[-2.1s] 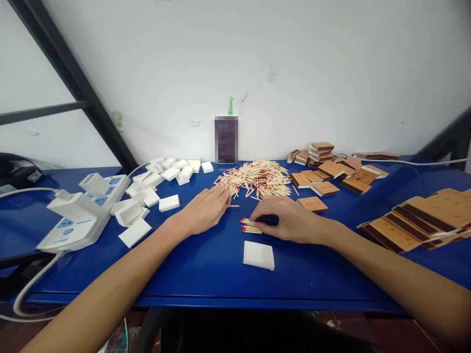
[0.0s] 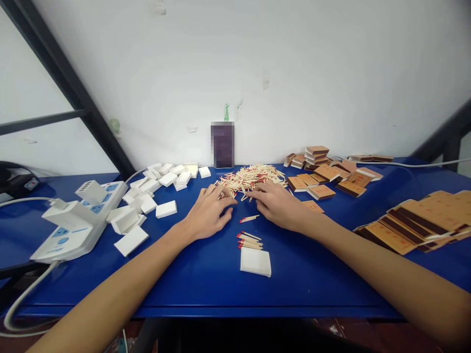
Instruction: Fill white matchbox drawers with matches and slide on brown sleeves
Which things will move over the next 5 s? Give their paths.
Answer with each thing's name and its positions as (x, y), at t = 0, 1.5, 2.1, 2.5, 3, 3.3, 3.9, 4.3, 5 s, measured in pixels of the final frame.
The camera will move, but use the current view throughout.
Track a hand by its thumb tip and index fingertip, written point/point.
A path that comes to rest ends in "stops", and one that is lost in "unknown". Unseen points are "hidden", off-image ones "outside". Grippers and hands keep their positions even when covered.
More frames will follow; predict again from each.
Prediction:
left hand: (232, 209)/(237, 204) (234, 221)/(253, 208) (229, 218)/(245, 202) (233, 216)/(242, 204) (233, 216)/(238, 202) (233, 215)/(239, 208) (240, 216)/(236, 216) (229, 207)/(232, 205) (231, 210)/(234, 199)
right hand: (257, 201)/(245, 196) (263, 199)/(257, 200) (262, 206)/(255, 205) (257, 201)/(252, 200) (260, 212)/(250, 214) (253, 214)/(245, 217) (253, 222)/(244, 221) (250, 222)/(243, 222) (252, 200)/(252, 200)

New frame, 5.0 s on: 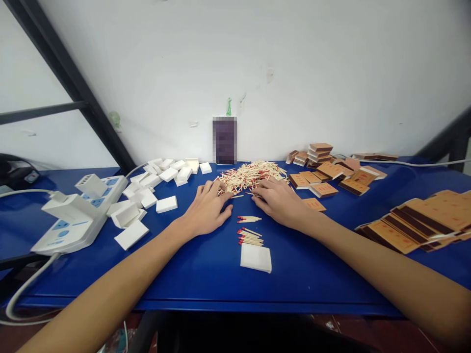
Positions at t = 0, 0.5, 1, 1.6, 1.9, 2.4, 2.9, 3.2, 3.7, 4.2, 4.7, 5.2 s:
left hand: (232, 206)/(235, 195) (233, 207)/(238, 200) (233, 207)/(237, 201) (232, 208)/(228, 205) (230, 208)/(226, 210) (226, 207)/(232, 203) (227, 200)/(232, 198) (226, 201)/(233, 198) (238, 213)/(245, 211) (238, 222)/(249, 224) (225, 199)/(230, 194) (230, 204)/(235, 199)
right hand: (253, 197)/(253, 197) (256, 194)/(252, 197) (252, 189)/(252, 193) (250, 201)/(245, 203) (247, 202)/(239, 201) (249, 201)/(242, 204) (247, 199)/(241, 203) (237, 202)/(236, 206) (256, 220)/(251, 226) (268, 195)/(270, 199) (263, 196)/(267, 204) (250, 202)/(249, 206)

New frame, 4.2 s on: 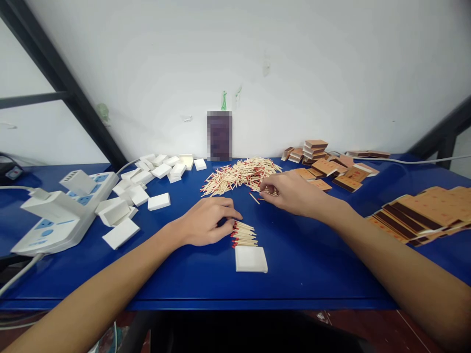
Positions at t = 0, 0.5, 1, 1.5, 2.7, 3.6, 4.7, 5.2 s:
left hand: (232, 220)/(243, 222) (219, 196)/(224, 191) (224, 201)/(230, 196) (225, 202)/(230, 205) (229, 207)/(234, 210) (229, 206)/(233, 204) (237, 208)/(236, 210) (231, 213)/(240, 213)
right hand: (262, 193)/(265, 196) (257, 193)/(262, 202) (245, 199)/(244, 203) (235, 206)/(228, 207) (244, 196)/(234, 199) (255, 200)/(245, 201) (240, 206)/(233, 207) (256, 208)/(254, 207)

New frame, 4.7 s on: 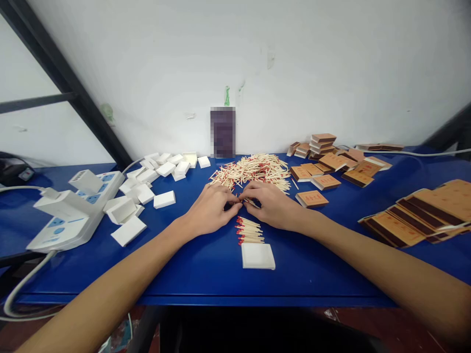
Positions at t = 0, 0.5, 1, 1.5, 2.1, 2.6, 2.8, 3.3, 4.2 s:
left hand: (242, 205)/(241, 207) (236, 209)/(245, 209) (235, 213)/(248, 209) (239, 215)/(248, 204) (227, 197)/(233, 192) (225, 199)/(230, 201) (224, 198)/(230, 200) (222, 199)/(229, 198) (232, 203)/(245, 194)
right hand: (245, 202)/(238, 203) (262, 205)/(259, 204) (257, 202)/(260, 204) (248, 198)/(250, 196) (253, 202)/(252, 203) (239, 205)/(233, 206) (237, 199)/(232, 202) (236, 193)/(236, 195) (255, 194)/(247, 197)

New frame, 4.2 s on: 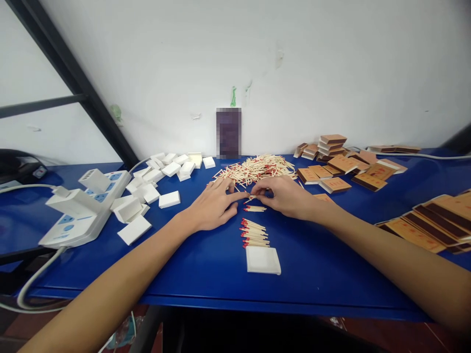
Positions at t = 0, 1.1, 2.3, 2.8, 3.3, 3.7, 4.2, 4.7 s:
left hand: (237, 204)/(250, 196) (238, 200)/(247, 193) (240, 203)/(255, 196) (237, 203)/(251, 193) (238, 205)/(250, 197) (237, 203)/(248, 198) (233, 201)/(240, 201) (233, 202)/(240, 200)
right hand: (260, 196)/(252, 199) (259, 196)/(257, 199) (260, 196)/(261, 201) (265, 196)/(265, 202) (264, 198)/(259, 200) (268, 197)/(266, 201) (267, 200)/(263, 203) (259, 198)/(253, 199)

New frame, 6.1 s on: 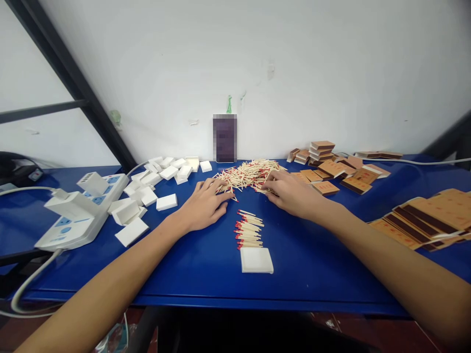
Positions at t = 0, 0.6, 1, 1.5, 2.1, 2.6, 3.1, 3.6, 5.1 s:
left hand: (227, 203)/(234, 197) (227, 202)/(234, 194) (227, 204)/(235, 198) (227, 205)/(233, 207) (233, 204)/(232, 204) (230, 204)/(238, 203) (234, 194)/(227, 199) (231, 200)/(221, 204) (237, 207)/(246, 196)
right hand: (266, 192)/(265, 194) (263, 194)/(264, 197) (259, 193)/(259, 196) (256, 201)/(253, 203) (253, 202)/(252, 206) (250, 202)/(250, 205) (237, 200)/(235, 199) (249, 187)/(258, 194) (251, 197)/(247, 199)

